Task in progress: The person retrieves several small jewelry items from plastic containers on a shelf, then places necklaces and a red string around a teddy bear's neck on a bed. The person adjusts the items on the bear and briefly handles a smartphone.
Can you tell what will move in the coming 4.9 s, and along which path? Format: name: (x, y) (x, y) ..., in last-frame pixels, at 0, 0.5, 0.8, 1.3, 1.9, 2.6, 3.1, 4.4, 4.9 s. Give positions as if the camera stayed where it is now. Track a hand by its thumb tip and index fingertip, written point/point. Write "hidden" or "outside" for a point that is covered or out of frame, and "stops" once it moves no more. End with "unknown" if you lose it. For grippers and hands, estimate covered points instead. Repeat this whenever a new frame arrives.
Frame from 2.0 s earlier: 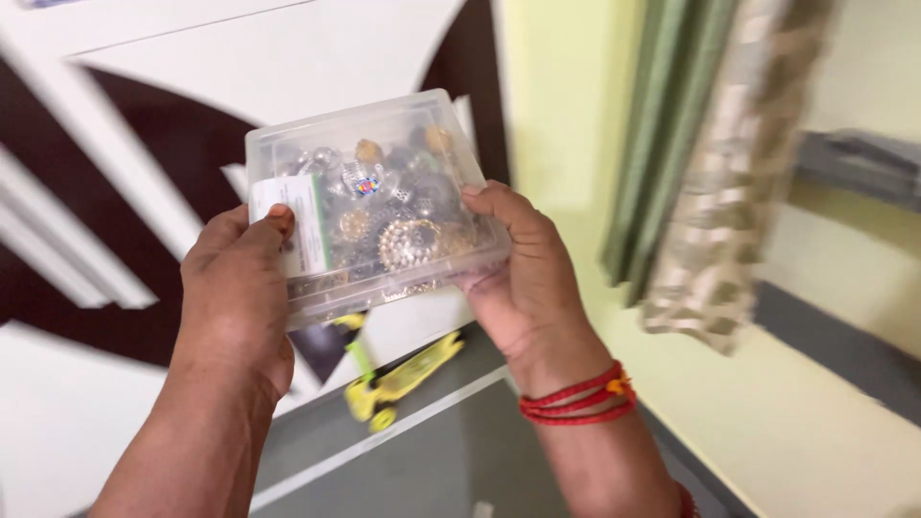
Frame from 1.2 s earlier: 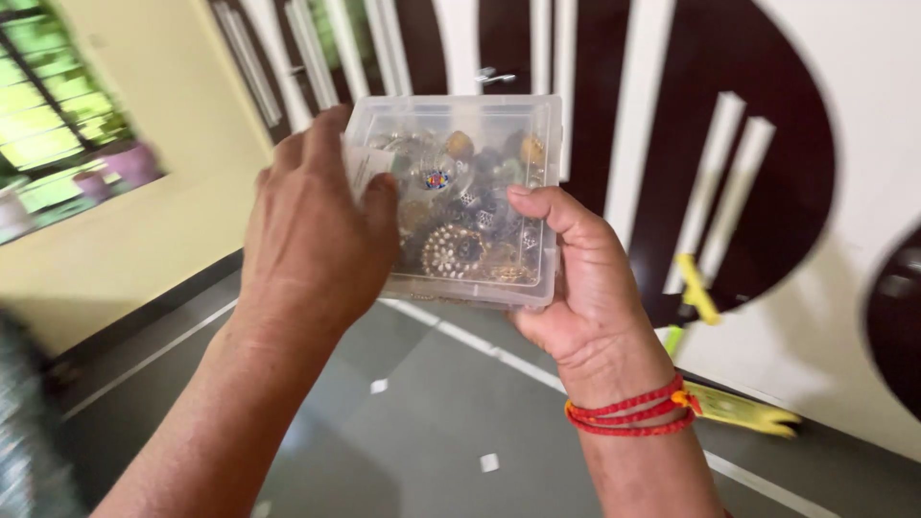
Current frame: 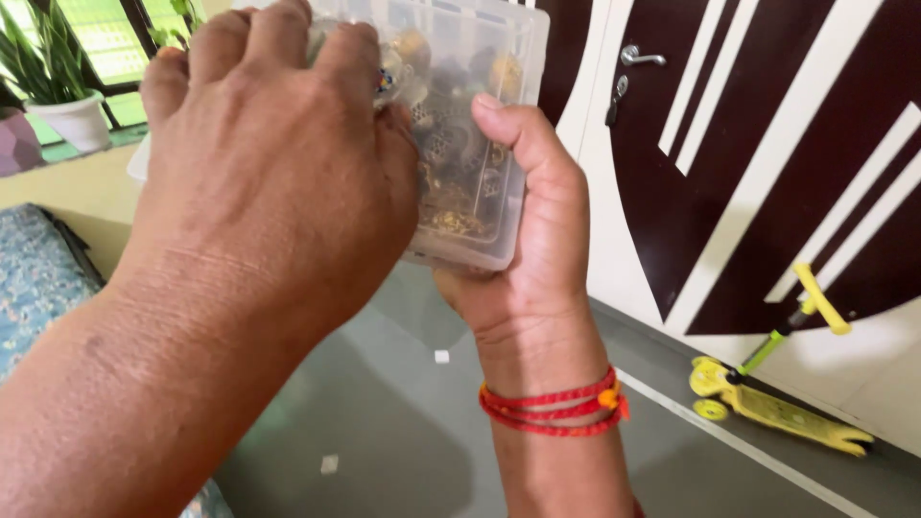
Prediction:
clear plastic jewelry box: (389, 129) (140, 147) outside outside outside hidden outside outside outside
left hand: (384, 110)/(339, 56) (137, 173)/(96, 93) outside outside unknown
right hand: (492, 113)/(456, 106) (211, 134)/(200, 115) outside/(1, 147) outside unknown

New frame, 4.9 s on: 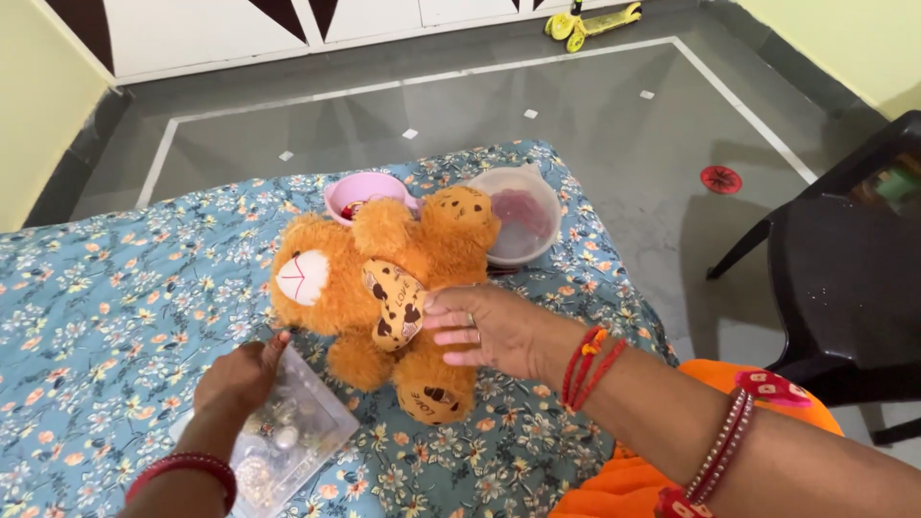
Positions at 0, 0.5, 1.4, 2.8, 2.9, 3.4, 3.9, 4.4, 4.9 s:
clear plastic jewelry box: (273, 436) (384, 335) stops
orange teddy bear: (386, 295) (382, 293) (373, 69) (431, 262) (425, 251) (413, 232) (401, 242) stops
left hand: (286, 334)/(270, 363) (314, 256)/(263, 282) (353, 31)/outside (435, 282)/(392, 232) (435, 266)/(389, 209) (426, 232)/(352, 168) (352, 229)/(298, 200) (341, 264)/(330, 242) (338, 231)/(343, 220)
right hand: (432, 297)/(423, 303) (437, 287)/(432, 292) (561, 159)/(537, 151) (498, 291)/(517, 240) (497, 284)/(514, 233) (500, 275)/(486, 234) (489, 288)/(500, 223) (474, 262)/(500, 170) (463, 271)/(466, 183)

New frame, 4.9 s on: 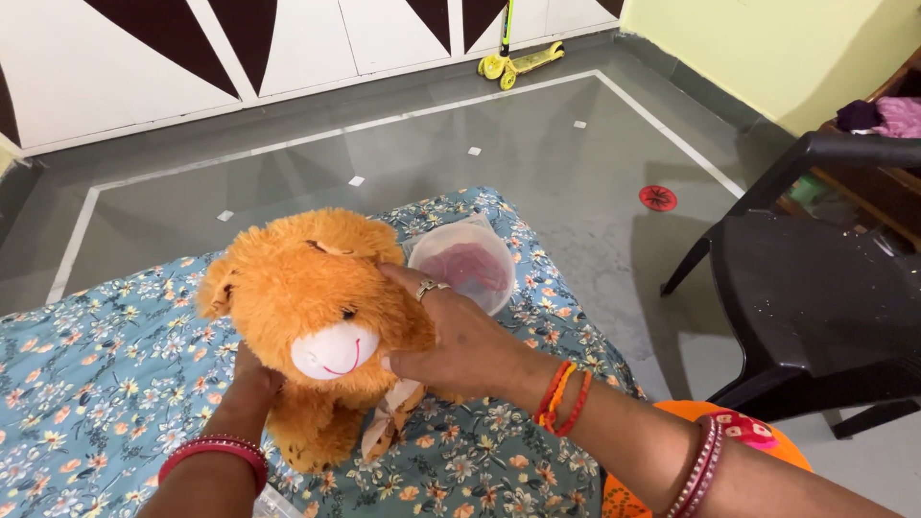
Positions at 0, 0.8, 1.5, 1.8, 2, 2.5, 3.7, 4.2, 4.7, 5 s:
orange teddy bear: (328, 334) (331, 348) (327, 346) (332, 352) (338, 353) (340, 362) (334, 405) stops
pink plastic bowl: hidden (234, 379) (211, 378) (223, 398) stops
pink bead choker with tasseled cord: hidden hidden hidden hidden hidden (232, 346) outside outside (91, 351) outside
pearl necklace with green beads: hidden hidden hidden hidden hidden (251, 405) outside outside outside outside
left hand: (271, 308)/(278, 293) (262, 405)/(252, 405) (277, 361)/(259, 353) (279, 365)/(261, 348) (279, 366)/(254, 355) (187, 303)/(190, 309) outside unknown
right hand: (391, 363)/(389, 262) (391, 361)/(388, 261) (398, 349)/(391, 252) (414, 347)/(409, 252) (423, 354)/(415, 269) (405, 341)/(389, 252) (74, 340)/(103, 190) (171, 359)/(171, 392) (250, 224)/(223, 286) (247, 270)/(240, 290)

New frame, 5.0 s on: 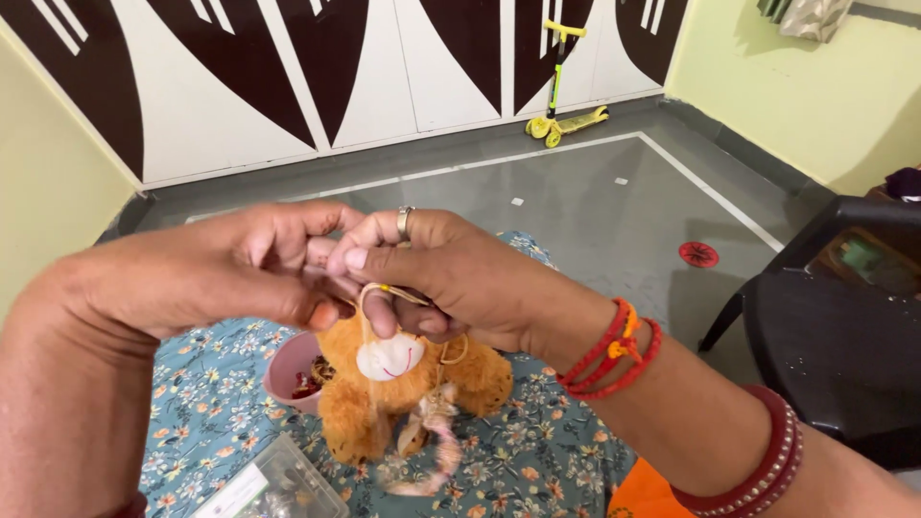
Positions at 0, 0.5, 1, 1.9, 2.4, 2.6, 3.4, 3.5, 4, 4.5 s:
pink bead choker with tasseled cord: (436, 439) (380, 419) (415, 372) (446, 341) (436, 368) (431, 378) (465, 346) (462, 336) (427, 315) (332, 152)
pearl necklace with green beads: (491, 456) (464, 480) stops
left hand: (335, 315)/(402, 264) (335, 209)/(351, 229) (326, 74)/(359, 106) (291, 154)/(309, 156) (256, 177)/(292, 197) (261, 155)/(304, 181) (405, 262)/(428, 272) (400, 278)/(414, 305) (280, 208)/(300, 236) (179, 97)/(209, 127)
right hand: (352, 253)/(340, 270) (410, 321)/(397, 313) (404, 373)/(381, 337) (439, 333)/(447, 332) (442, 361)/(444, 369) (435, 358)/(433, 368) (403, 267)/(397, 285) (410, 252)/(405, 268) (418, 297)/(414, 327) (386, 141)/(390, 168)

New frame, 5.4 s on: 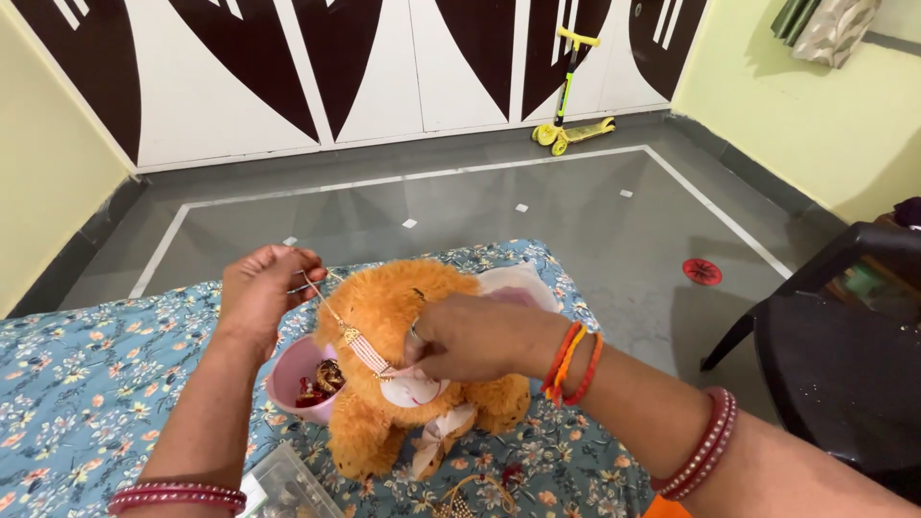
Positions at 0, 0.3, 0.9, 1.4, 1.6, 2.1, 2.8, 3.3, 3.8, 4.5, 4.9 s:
orange teddy bear: (406, 367) (406, 367) (403, 350) (427, 349) (437, 347) (454, 320) (440, 364) (437, 365) (446, 348) (420, 341) (417, 345)
pink bead choker with tasseled cord: (386, 368) (393, 384) (417, 360) (445, 385) (451, 384) (463, 362) (453, 410) (455, 410) (457, 394) (449, 395) (443, 397)
left hand: (297, 258)/(308, 266) (329, 285)/(336, 281) (374, 264)/(324, 257) (384, 281)/(355, 285) (391, 285)/(369, 293) (401, 271)/(370, 281) (397, 286)/(355, 296) (389, 280)/(343, 323) (347, 273)/(362, 298) (353, 269)/(369, 271) (359, 277)/(361, 271)
right hand: (419, 372)/(417, 368) (425, 387)/(413, 378) (436, 328)/(442, 300) (448, 321)/(457, 265) (452, 330)/(445, 260) (472, 313)/(465, 244) (448, 352)/(449, 279) (455, 368)/(444, 305) (414, 296)/(437, 237) (404, 264)/(409, 284) (398, 265)/(429, 288)

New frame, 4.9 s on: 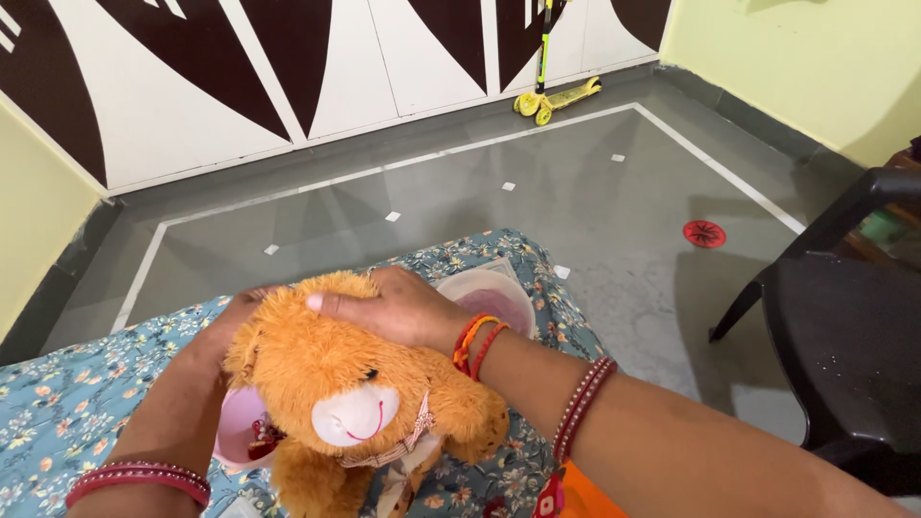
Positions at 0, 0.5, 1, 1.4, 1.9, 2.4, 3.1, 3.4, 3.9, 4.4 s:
orange teddy bear: (353, 396) (356, 398) (363, 377) (363, 377) (363, 377) (363, 377) (363, 377) (352, 399) (349, 379) (341, 372)
pink bead choker with tasseled cord: (393, 453) (407, 452) (401, 420) (413, 444) (411, 428) (416, 425) (414, 411) (409, 421) (389, 435) (389, 435)
left hand: (300, 306)/(305, 297) (297, 290)/(303, 286) (300, 245)/(302, 238) (334, 238)/(343, 231) (339, 218)/(341, 195) (339, 222)/(337, 200) (304, 238)/(288, 229) (285, 236)/(293, 249) (244, 310)/(270, 329) (259, 372)/(288, 382)
right hand: (317, 303)/(373, 316) (368, 292)/(361, 319) (407, 313)/(384, 292) (343, 263)/(336, 268) (350, 231)/(335, 234) (346, 236)/(331, 233) (363, 273)/(349, 296) (341, 398)/(321, 283) (366, 332)/(384, 309) (374, 378)/(393, 342)

